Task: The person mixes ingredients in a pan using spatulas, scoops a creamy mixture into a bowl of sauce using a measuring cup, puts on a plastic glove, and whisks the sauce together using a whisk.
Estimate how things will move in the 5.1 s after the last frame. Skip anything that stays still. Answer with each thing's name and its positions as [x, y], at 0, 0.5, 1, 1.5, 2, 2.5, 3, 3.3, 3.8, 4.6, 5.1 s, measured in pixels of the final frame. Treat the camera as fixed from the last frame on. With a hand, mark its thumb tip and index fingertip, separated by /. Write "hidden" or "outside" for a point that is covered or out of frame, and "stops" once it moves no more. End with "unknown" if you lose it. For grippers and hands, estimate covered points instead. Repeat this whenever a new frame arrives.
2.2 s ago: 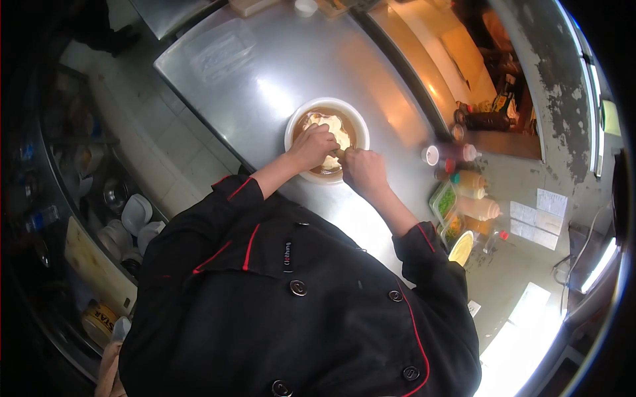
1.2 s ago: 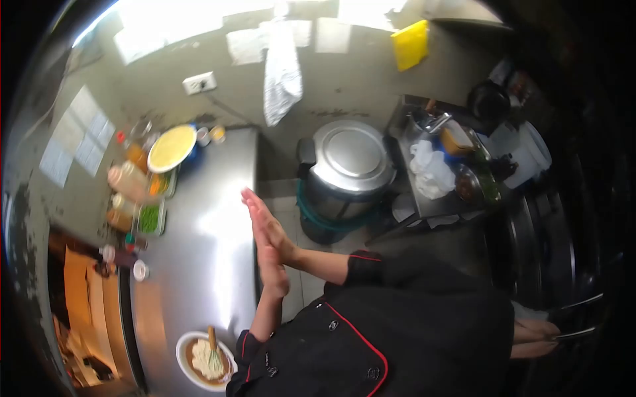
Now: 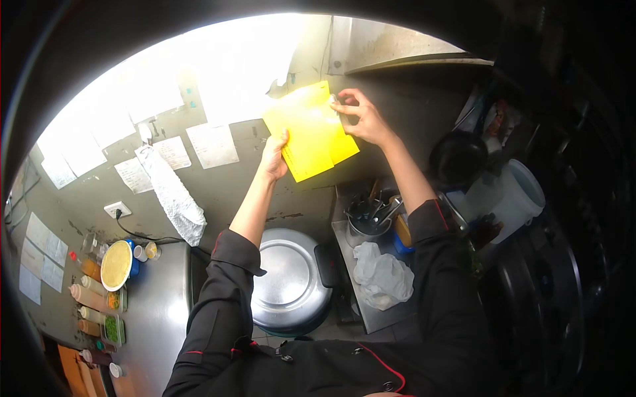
yellow glove packet: [311, 131] [313, 129] [315, 130] [311, 130] [308, 127] [319, 120] [319, 120] [319, 120] [319, 119] [318, 131] [324, 130]
clear plastic glove: hidden [348, 115] [350, 119] [361, 117] [355, 112] [357, 110] [361, 121] [362, 112] [361, 113] [395, 109] [371, 155]
left hand: [286, 129]/[298, 123] [295, 129]/[302, 126] [294, 127]/[303, 125] [291, 128]/[298, 126] [292, 131]/[296, 128] [329, 150]/[317, 138] [337, 127]/[333, 128] [334, 126]/[326, 128] [351, 142]/[352, 124] [352, 106]/[349, 96] [328, 202]/[340, 169]
right hand: [342, 121]/[333, 107] [355, 107]/[355, 105] [352, 115]/[351, 104] [383, 104]/[374, 100] [384, 109]/[377, 109] [359, 131]/[370, 128] [386, 116]/[384, 117] [379, 107]/[384, 104] [375, 105]/[371, 104] [419, 98]/[419, 98] [379, 155]/[375, 150]

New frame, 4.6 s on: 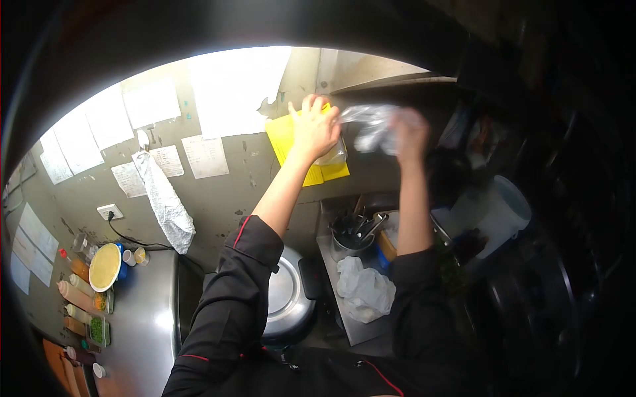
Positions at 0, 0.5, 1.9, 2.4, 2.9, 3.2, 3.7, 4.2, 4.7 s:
clear plastic glove: [374, 127] [349, 169] hidden hidden hidden hidden hidden hidden hidden
left hand: [335, 124]/[333, 115] [308, 211]/[321, 182] unknown
right hand: [397, 116]/[397, 116] [357, 169]/[354, 165] unknown

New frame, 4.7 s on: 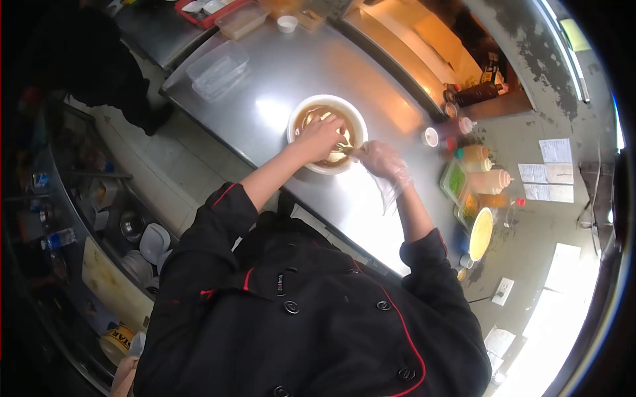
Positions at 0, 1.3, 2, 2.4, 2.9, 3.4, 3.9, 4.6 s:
wire whisk with wooden handle: [352, 151] [330, 136] [337, 137] [339, 140] [335, 134] [352, 138] [337, 124] [330, 144]
left hand: [335, 145]/[341, 144] [327, 136]/[332, 137] [289, 126]/[292, 119] [287, 124]/[293, 114] [285, 123]/[293, 112] [285, 124]/[291, 112] [286, 128]/[291, 113] [283, 130]/[290, 117]
right hand: [357, 152]/[367, 158] [342, 144]/[342, 140] [348, 149]/[349, 151] [348, 144]/[351, 150] [347, 139]/[349, 144] [358, 138]/[361, 142] [343, 136]/[345, 141] [345, 143]/[348, 145]

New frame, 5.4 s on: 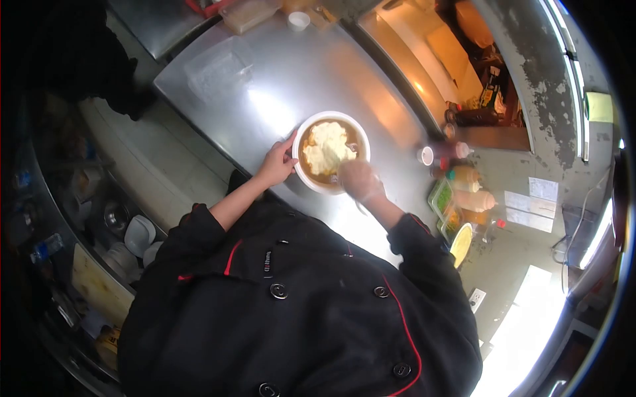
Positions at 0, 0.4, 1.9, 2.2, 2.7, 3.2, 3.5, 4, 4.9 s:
wire whisk with wooden handle: [340, 165] [357, 171] [357, 160] [356, 159] [334, 154] [351, 167] [343, 142] [343, 169] [333, 150]
left hand: [295, 161]/[296, 131] [294, 162]/[296, 131] [295, 161]/[297, 130] [295, 162]/[297, 130] [295, 162]/[297, 130] [294, 162]/[297, 131] [294, 161]/[299, 131] [296, 160]/[298, 129] [307, 137]/[309, 122]
right hand: [351, 168]/[353, 170] [361, 170]/[364, 172] [360, 161]/[363, 163] [359, 159]/[360, 161] [348, 156]/[351, 155] [360, 171]/[363, 170] [350, 152]/[353, 153] [353, 168]/[355, 168] [345, 156]/[346, 158]

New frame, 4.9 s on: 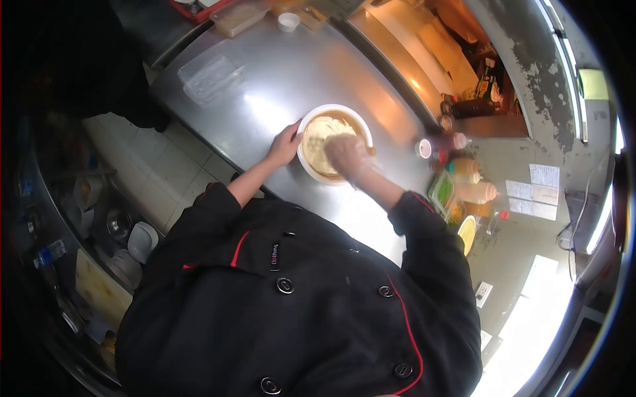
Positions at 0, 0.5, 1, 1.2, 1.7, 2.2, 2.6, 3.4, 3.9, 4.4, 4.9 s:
wire whisk with wooden handle: [327, 145] [342, 141] [336, 161] [347, 152] [340, 163] [358, 149] [359, 145] [358, 138] [344, 136] [352, 170] [331, 158]
left hand: [301, 134]/[302, 119] [303, 131]/[305, 119] [305, 123]/[310, 115] [306, 124]/[311, 116] [305, 123]/[310, 115] [305, 123]/[310, 115] [305, 123]/[310, 115] [305, 123]/[310, 115] [305, 123]/[312, 116] [306, 122]/[314, 115] [311, 119]/[320, 116]
right hand: [339, 149]/[341, 152] [356, 154]/[356, 151] [350, 163]/[351, 162] [355, 160]/[355, 161] [353, 161]/[354, 162] [363, 153]/[364, 153] [364, 150]/[366, 151] [368, 144]/[369, 144] [353, 144]/[355, 146] [358, 170]/[361, 170] [340, 161]/[341, 161]

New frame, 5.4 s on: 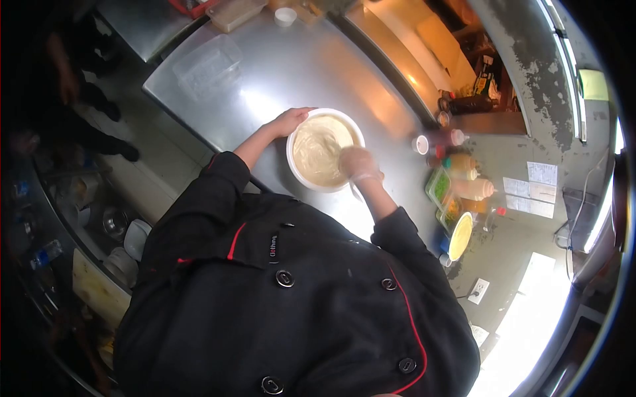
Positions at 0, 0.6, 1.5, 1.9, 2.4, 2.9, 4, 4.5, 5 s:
wire whisk with wooden handle: [339, 152] [327, 154] [331, 154] [349, 169] [354, 139] [349, 153] [361, 139] [336, 138] [342, 145]
left hand: [308, 114]/[317, 110] [309, 113]/[318, 110] [309, 114]/[318, 111] [293, 128]/[299, 121] [288, 141]/[292, 126] [292, 133]/[298, 119] [297, 129]/[304, 115] stops
right hand: [342, 162]/[343, 163] [339, 165]/[340, 166] [342, 165]/[344, 167] [356, 174]/[357, 174] [360, 147]/[358, 144] [353, 157]/[353, 158] [369, 150]/[369, 147] [340, 154]/[338, 151] [353, 157]/[351, 156]

